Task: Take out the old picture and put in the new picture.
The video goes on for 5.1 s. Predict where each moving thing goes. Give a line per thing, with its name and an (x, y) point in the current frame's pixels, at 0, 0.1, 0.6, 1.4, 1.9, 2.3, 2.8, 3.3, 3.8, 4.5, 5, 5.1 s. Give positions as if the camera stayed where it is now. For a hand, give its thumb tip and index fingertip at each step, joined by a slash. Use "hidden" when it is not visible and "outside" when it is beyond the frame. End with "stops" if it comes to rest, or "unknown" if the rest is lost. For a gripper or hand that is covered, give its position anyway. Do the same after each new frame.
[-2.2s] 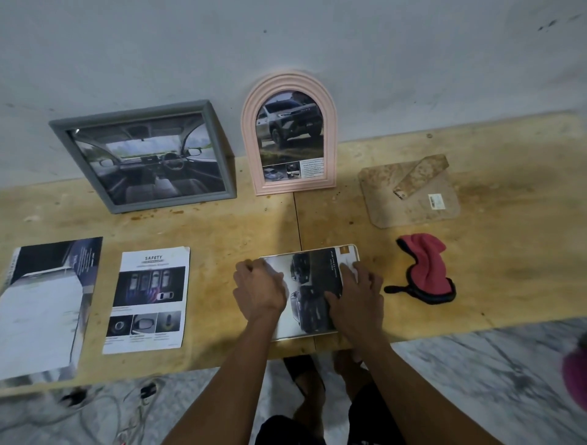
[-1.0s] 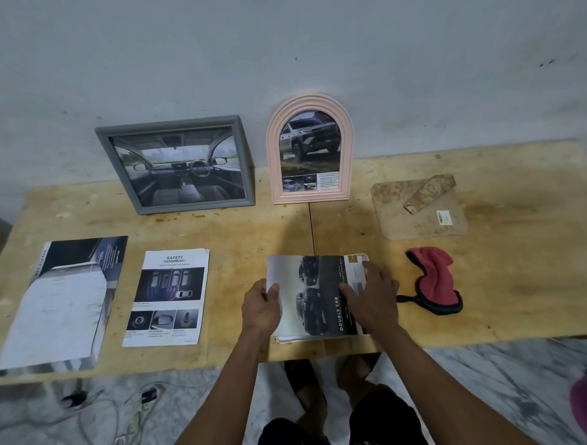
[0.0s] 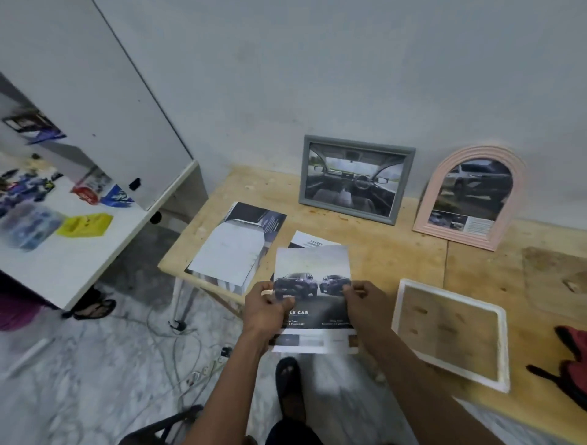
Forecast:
dark double cab car picture: (313, 298) (287, 284) (230, 254) stops
safety leaflet with yellow truck picture: (310, 240) (310, 240) (310, 240) (310, 240) (302, 263) (309, 267) (324, 272) (397, 333) (478, 352) (480, 336) (450, 332) (445, 331)
left hand: (293, 303)/(279, 289) (266, 286)/(256, 273) (214, 247)/(207, 236) (234, 242)/(228, 233) (290, 265)/(284, 263) (294, 262)/(293, 261) (311, 275)/(306, 269) (368, 330)/(358, 317) (437, 342)/(429, 330) (401, 315)/(405, 308) (402, 306)/(401, 306) (404, 307)/(402, 308)
right hand: (347, 286)/(344, 290) (318, 280)/(317, 283) (248, 253)/(247, 252) (271, 253)/(271, 251) (324, 276)/(337, 271) (332, 271)/(336, 272) (363, 273)/(383, 280) (432, 356)/(456, 345) (524, 360)/(537, 345) (534, 341)/(543, 326) (498, 342)/(505, 329) (491, 340)/(497, 328)

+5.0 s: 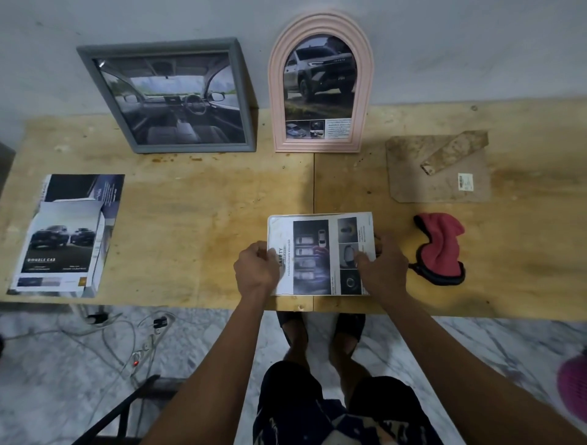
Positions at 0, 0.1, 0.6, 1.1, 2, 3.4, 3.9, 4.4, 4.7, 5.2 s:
safety leaflet with yellow truck picture: (324, 254) (319, 255) (318, 256) (317, 256) (282, 246) (282, 246) (282, 246) (282, 246) (282, 246) hidden
brown back panel with stand: (438, 168) (438, 168) (438, 168) (438, 168) (426, 173) (343, 259) (353, 252) (343, 252) (331, 253) (320, 253)
left hand: (270, 248)/(271, 247) (273, 248)/(273, 249) (279, 254)/(271, 247) (279, 250)/(270, 248) (418, 164)/(403, 161) (316, 258)/(299, 251) (273, 255)/(272, 251) (276, 254)/(269, 250) (276, 255)/(270, 251) (271, 251)/(269, 250)
right hand: (362, 252)/(367, 237) (356, 253)/(361, 238) (351, 254)/(361, 232) (347, 250)/(361, 233) (484, 164)/(491, 158) (369, 244)/(407, 223) (373, 237)/(410, 214) (362, 238)/(402, 219) (348, 235)/(382, 226) (337, 238)/(372, 232)

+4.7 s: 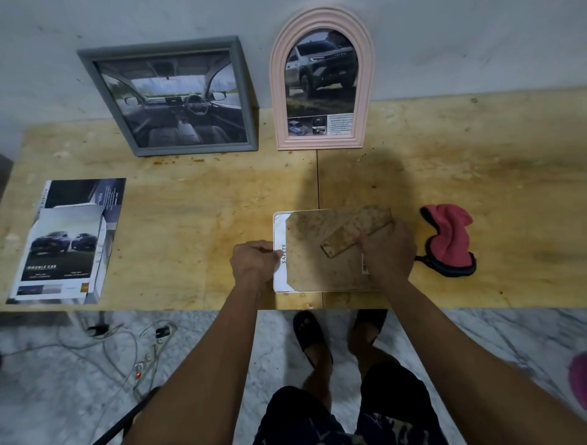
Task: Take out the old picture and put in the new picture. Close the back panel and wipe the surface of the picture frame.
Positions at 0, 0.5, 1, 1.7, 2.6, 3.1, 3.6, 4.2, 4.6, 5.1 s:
safety leaflet with yellow truck picture: (281, 246) hidden hidden hidden hidden hidden hidden hidden (321, 195) (333, 227)
white picture frame: (325, 250) (326, 250) (326, 251) (325, 249) (325, 250) (326, 250) (327, 250) (327, 242) (321, 196) (334, 230)
left hand: (282, 253)/(276, 248) (277, 248)/(275, 247) (296, 247)/(283, 252) (311, 279)/(293, 231) (297, 288)/(287, 226) (285, 281)/(276, 232) (290, 269)/(277, 248) (281, 244)/(276, 253) (257, 203)/(267, 211) (287, 257)/(291, 244)
right hand: (356, 229)/(389, 219) (344, 233)/(379, 225) (344, 254)/(368, 225) (338, 270)/(362, 226) (351, 282)/(365, 230) (350, 279)/(364, 227) (358, 273)/(372, 245) (343, 284)/(343, 258) (366, 212)/(367, 194) (383, 233)/(385, 219)

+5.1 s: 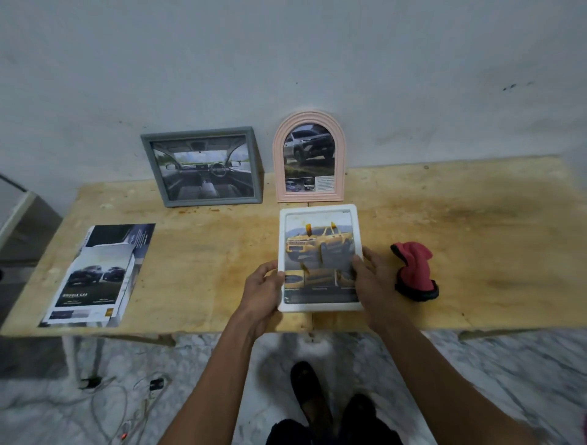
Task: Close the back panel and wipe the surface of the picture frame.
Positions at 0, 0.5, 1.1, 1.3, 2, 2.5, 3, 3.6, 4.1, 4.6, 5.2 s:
safety leaflet with yellow truck picture: (319, 258) (313, 276) (316, 272) (315, 273) (316, 273) (316, 274) (313, 274) (309, 275) (319, 272) stops
white picture frame: (319, 258) (313, 276) stops
red and black cloth: (415, 271) (415, 271) (415, 271) (415, 271) (410, 257) (350, 241) (331, 242) (317, 240) (290, 247) (294, 285) (321, 306)
left hand: (282, 275)/(285, 266) (280, 291)/(284, 287) (285, 286)/(280, 279) (285, 287)/(280, 278) (288, 285)/(288, 272) (284, 270)/(275, 261) (283, 269)/(278, 255) stops
right hand: (353, 255)/(355, 246) (348, 285)/(337, 275) (351, 283)/(341, 280) (351, 283)/(343, 280) (404, 269)/(413, 250) (351, 240)/(352, 239) (333, 245)/(339, 244) (318, 243)/(318, 242) (293, 246)/(292, 248) (297, 287)/(293, 288) (326, 299)/(307, 295)

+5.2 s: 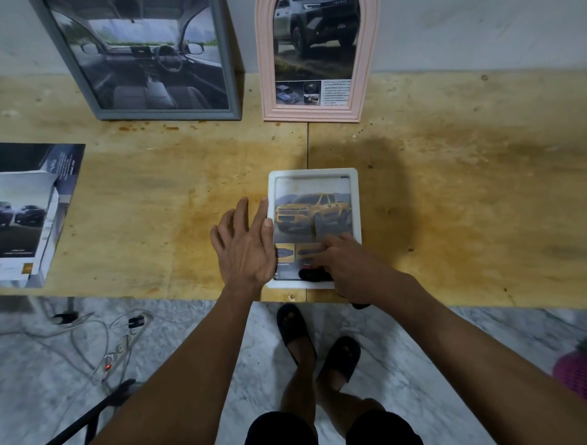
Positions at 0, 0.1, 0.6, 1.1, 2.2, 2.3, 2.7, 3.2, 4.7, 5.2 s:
red and black cloth: (318, 273) (320, 269) (326, 188) (296, 225) (323, 207) (322, 218) (320, 262) (345, 226) (319, 276) (317, 196)
right hand: (326, 264)/(300, 257) (327, 256)/(313, 254) (334, 196)/(329, 186) (306, 232)/(298, 224) (333, 204)/(327, 197) (334, 219)/(326, 211) (332, 259)/(321, 256) (357, 190)/(355, 187) (324, 278)/(314, 273) (326, 206)/(313, 180)

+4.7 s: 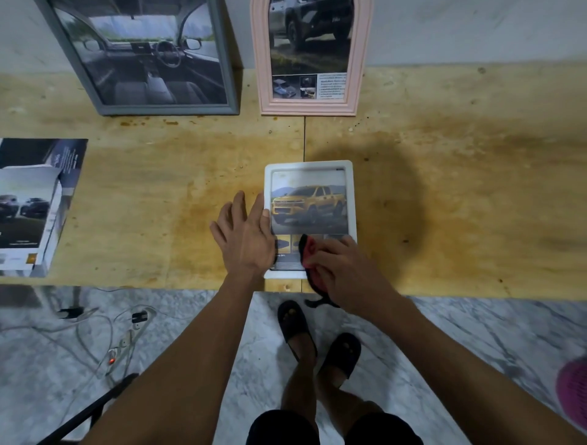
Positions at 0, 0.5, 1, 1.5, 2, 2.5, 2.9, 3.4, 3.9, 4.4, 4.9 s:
safety leaflet with yellow truck picture: (309, 218) (310, 221) (309, 219) (309, 219) (309, 219) (310, 221) (307, 223) (346, 186) (483, 120) (503, 38) (465, 29)
white picture frame: (309, 218) (310, 221) (309, 219) (309, 219) (309, 219) (310, 221) (307, 223) (346, 186) (483, 120) (503, 38) (465, 29)
red and black cloth: (314, 266) (312, 188) (308, 254) (340, 275) (394, 227) (403, 241) stops
left hand: (262, 210)/(260, 194) (262, 212)/(259, 194) (263, 212)/(260, 195) (265, 211)/(267, 204) (263, 216)/(258, 209) (268, 225)/(265, 213) (265, 227)/(273, 207) (275, 209)/(268, 178) (395, 136)/(399, 91) (447, 43)/(441, 25) (414, 43)/(418, 23)
right hand: (318, 268)/(309, 263) (322, 198)/(309, 172) (333, 259)/(315, 263) (346, 262)/(345, 273) (378, 251)/(401, 216) (364, 239)/(364, 224) (352, 239)/(348, 225) (412, 202)/(414, 182) (565, 154)/(563, 129) (568, 47)/(563, 26) (515, 46)/(511, 36)

